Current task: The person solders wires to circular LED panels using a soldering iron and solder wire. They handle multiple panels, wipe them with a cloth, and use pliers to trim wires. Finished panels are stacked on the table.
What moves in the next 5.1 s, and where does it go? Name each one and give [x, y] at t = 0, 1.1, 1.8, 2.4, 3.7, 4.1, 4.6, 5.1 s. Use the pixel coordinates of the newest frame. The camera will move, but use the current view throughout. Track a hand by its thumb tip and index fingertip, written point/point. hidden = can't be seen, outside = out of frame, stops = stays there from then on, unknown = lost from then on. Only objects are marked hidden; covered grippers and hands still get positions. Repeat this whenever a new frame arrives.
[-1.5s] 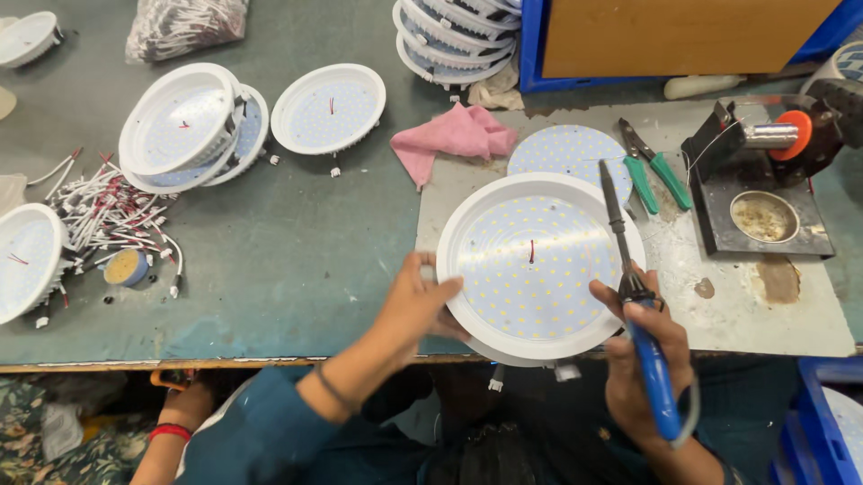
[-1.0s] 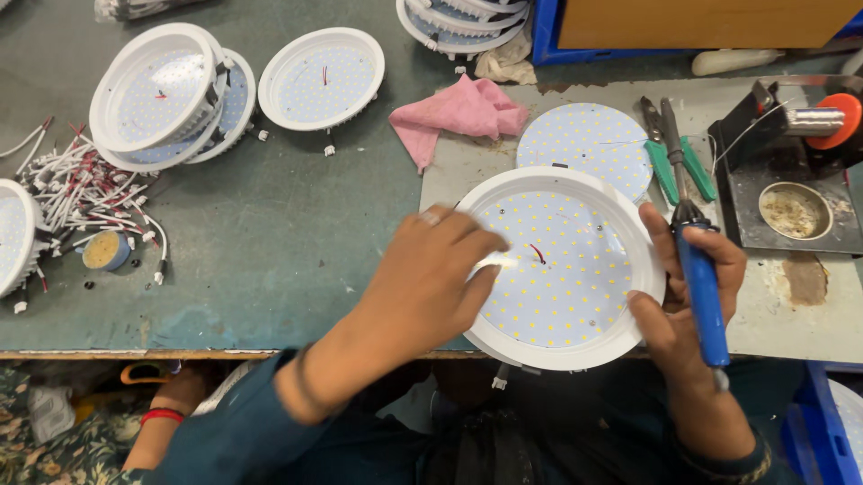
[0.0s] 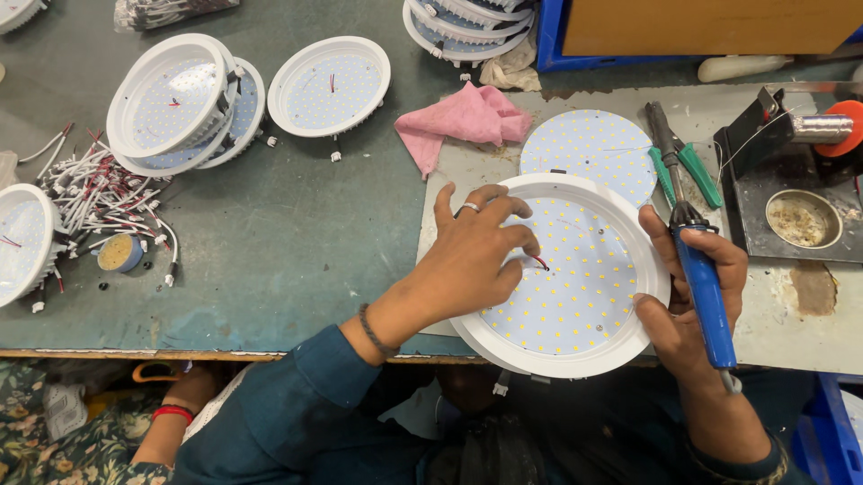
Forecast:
blue-handled soldering iron: [692, 236] [680, 222] [685, 223] [680, 227] [707, 236] [830, 248] [806, 256] outside
round LED panel in white housing: [558, 273] [549, 259] [554, 258] [549, 263] [561, 270] [559, 265] [563, 270] [565, 258]
left hand: [513, 266]/[530, 263] [528, 255]/[519, 258] [535, 251]/[523, 247] [540, 279]/[548, 275] [538, 279]/[537, 270] [538, 280]/[539, 270] [537, 280]/[541, 273] [545, 269]/[545, 261]
right hand: [639, 295]/[685, 239] [637, 289]/[678, 233] [640, 287]/[682, 230] [637, 293]/[677, 236] [651, 285]/[702, 231] [750, 284]/[835, 251] [806, 328]/[830, 265] outside

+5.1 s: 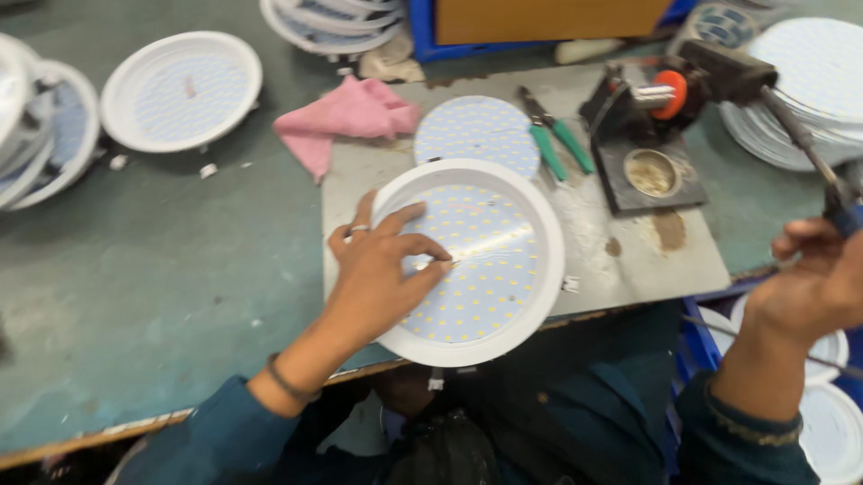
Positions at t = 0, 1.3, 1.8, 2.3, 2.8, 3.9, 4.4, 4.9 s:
green-handled pliers: [550, 135] hidden hidden [617, 178] [634, 227] [522, 257] [516, 263] [520, 270]
round LED panel in white housing: [461, 261] [447, 260] [444, 267] [456, 270] [454, 261] [464, 277] stops
left hand: [444, 275]/[443, 266] [436, 264]/[434, 258] [434, 280]/[430, 271] [439, 285]/[438, 282] [439, 273]/[438, 267] [449, 278]/[452, 279] stops

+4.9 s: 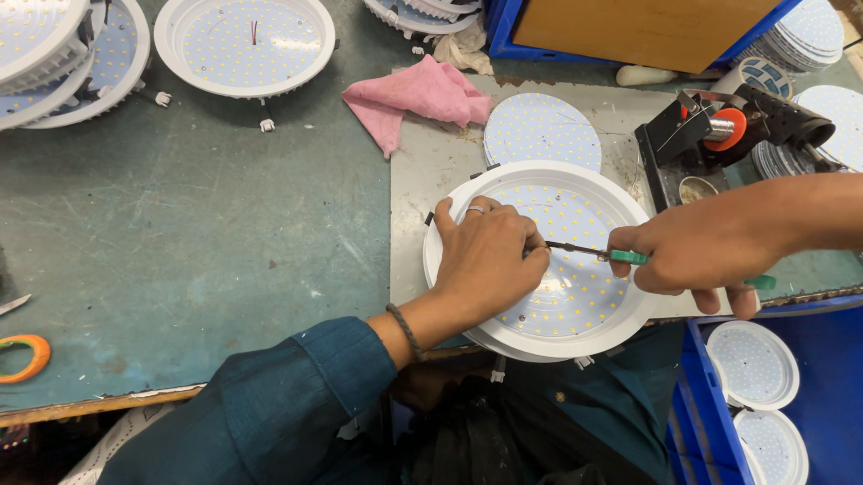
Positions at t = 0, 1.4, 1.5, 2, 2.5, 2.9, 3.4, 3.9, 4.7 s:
green-handled pliers: [627, 256] [664, 176] [729, 112] [649, 27] [608, 81] [607, 100] stops
right hand: [656, 279]/[631, 261] [673, 226]/[643, 199] [710, 165]/[688, 135] [645, 49]/[660, 36] [612, 88]/[633, 60] [722, 193]/[721, 162] [802, 191]/[794, 204] [793, 257]/[782, 269] [716, 218]/[713, 231]

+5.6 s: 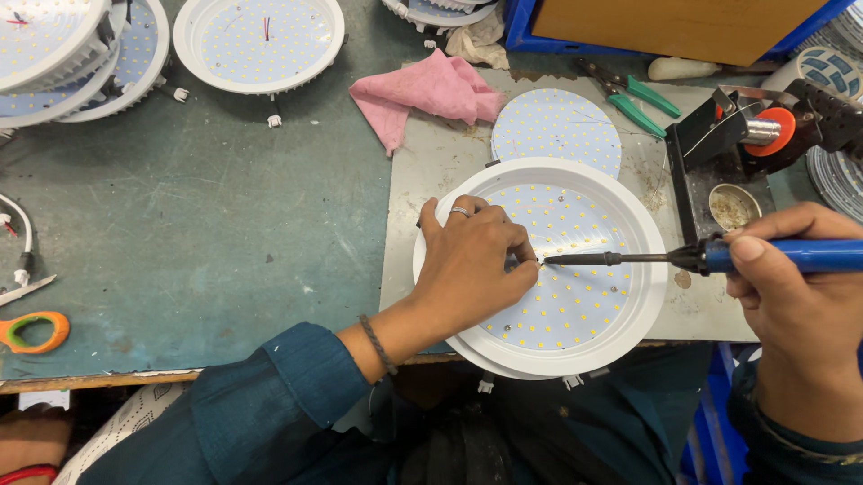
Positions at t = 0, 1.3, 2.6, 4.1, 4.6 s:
blue-handled soldering iron: [715, 256] [710, 257] [715, 225] [669, 177] [643, 233]
round LED panel in white housing: [547, 267] [549, 266] [560, 271] [543, 230] [534, 297]
left hand: [527, 269]/[520, 270] [534, 271]/[524, 271] [531, 271]/[540, 258] [454, 178]/[468, 109] [501, 205]/[524, 181]
right hand: [742, 239]/[742, 251] [725, 241]/[726, 247] [756, 265]/[735, 215] [626, 232]/[660, 185] [613, 289]/[648, 247]

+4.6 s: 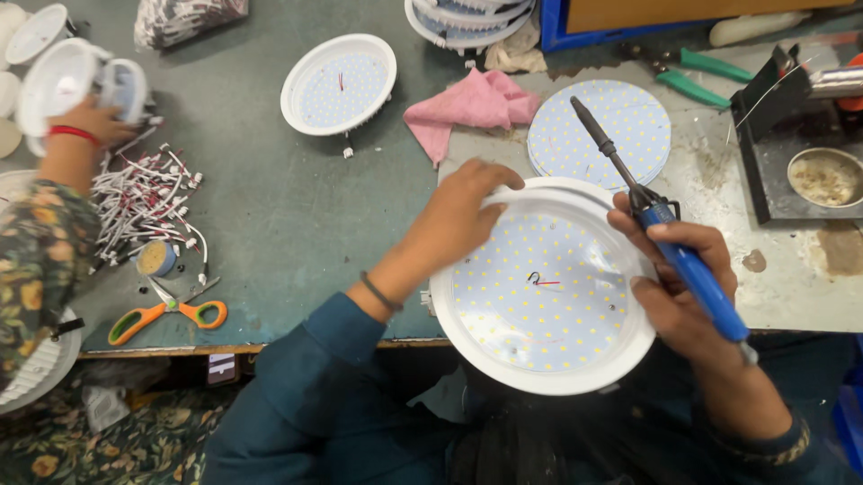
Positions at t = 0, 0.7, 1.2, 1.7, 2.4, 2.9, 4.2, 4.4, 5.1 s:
blue-handled soldering iron: [657, 218] [667, 240] [669, 245] [664, 250] [770, 278] [712, 298] [721, 288] [717, 287] [774, 287]
round LED panel in white housing: [543, 290] [547, 272] [537, 271] [524, 277] [511, 287] [501, 293] [492, 297] stops
left hand: [507, 207]/[525, 183] [535, 297]/[535, 289] [526, 296]/[517, 295] [519, 299]/[513, 298] [517, 305]/[508, 307] [520, 310]/[510, 306] stops
right hand: [636, 278]/[654, 233] [627, 288]/[662, 254] [630, 295]/[657, 261] [623, 292]/[658, 264] [800, 317]/[809, 293] [752, 295]/[742, 301] [751, 277]/[750, 288] [755, 278]/[752, 286] [835, 275]/[814, 282]

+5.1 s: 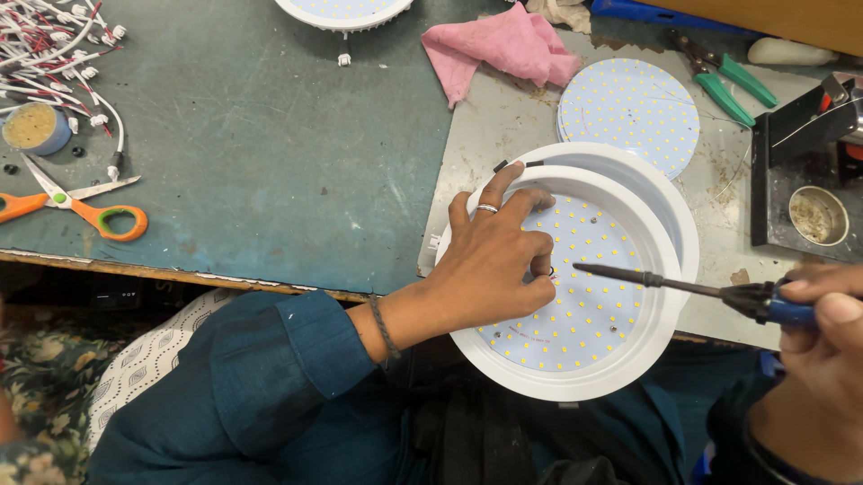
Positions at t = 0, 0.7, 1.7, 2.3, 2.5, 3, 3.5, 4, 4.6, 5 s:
blue-handled soldering iron: [769, 304] [732, 346] [739, 275] [737, 239] [735, 236] [729, 240] [727, 242] [777, 283] [732, 313] [727, 314]
round LED panel in white housing: [560, 283] [527, 275] outside stops
round LED panel in white housing: [577, 255] [577, 255] [599, 261] [589, 263] [589, 261] [586, 260] [584, 258] stops
left hand: [536, 289]/[526, 284] [488, 177]/[495, 139] [556, 278]/[569, 246] [573, 257]/[557, 257] [575, 260]/[564, 259] [577, 276]/[566, 271] [561, 273]/[564, 270] [557, 266]/[556, 267] [555, 266]/[552, 267] [552, 267]/[548, 269]
right hand: [833, 305]/[807, 307] [700, 328]/[710, 287] [708, 320]/[725, 283] [710, 287]/[722, 243] [708, 285]/[720, 241] [702, 290]/[717, 245] [710, 295]/[718, 257] [812, 334]/[806, 277] [772, 316]/[744, 313] [766, 319]/[747, 316]

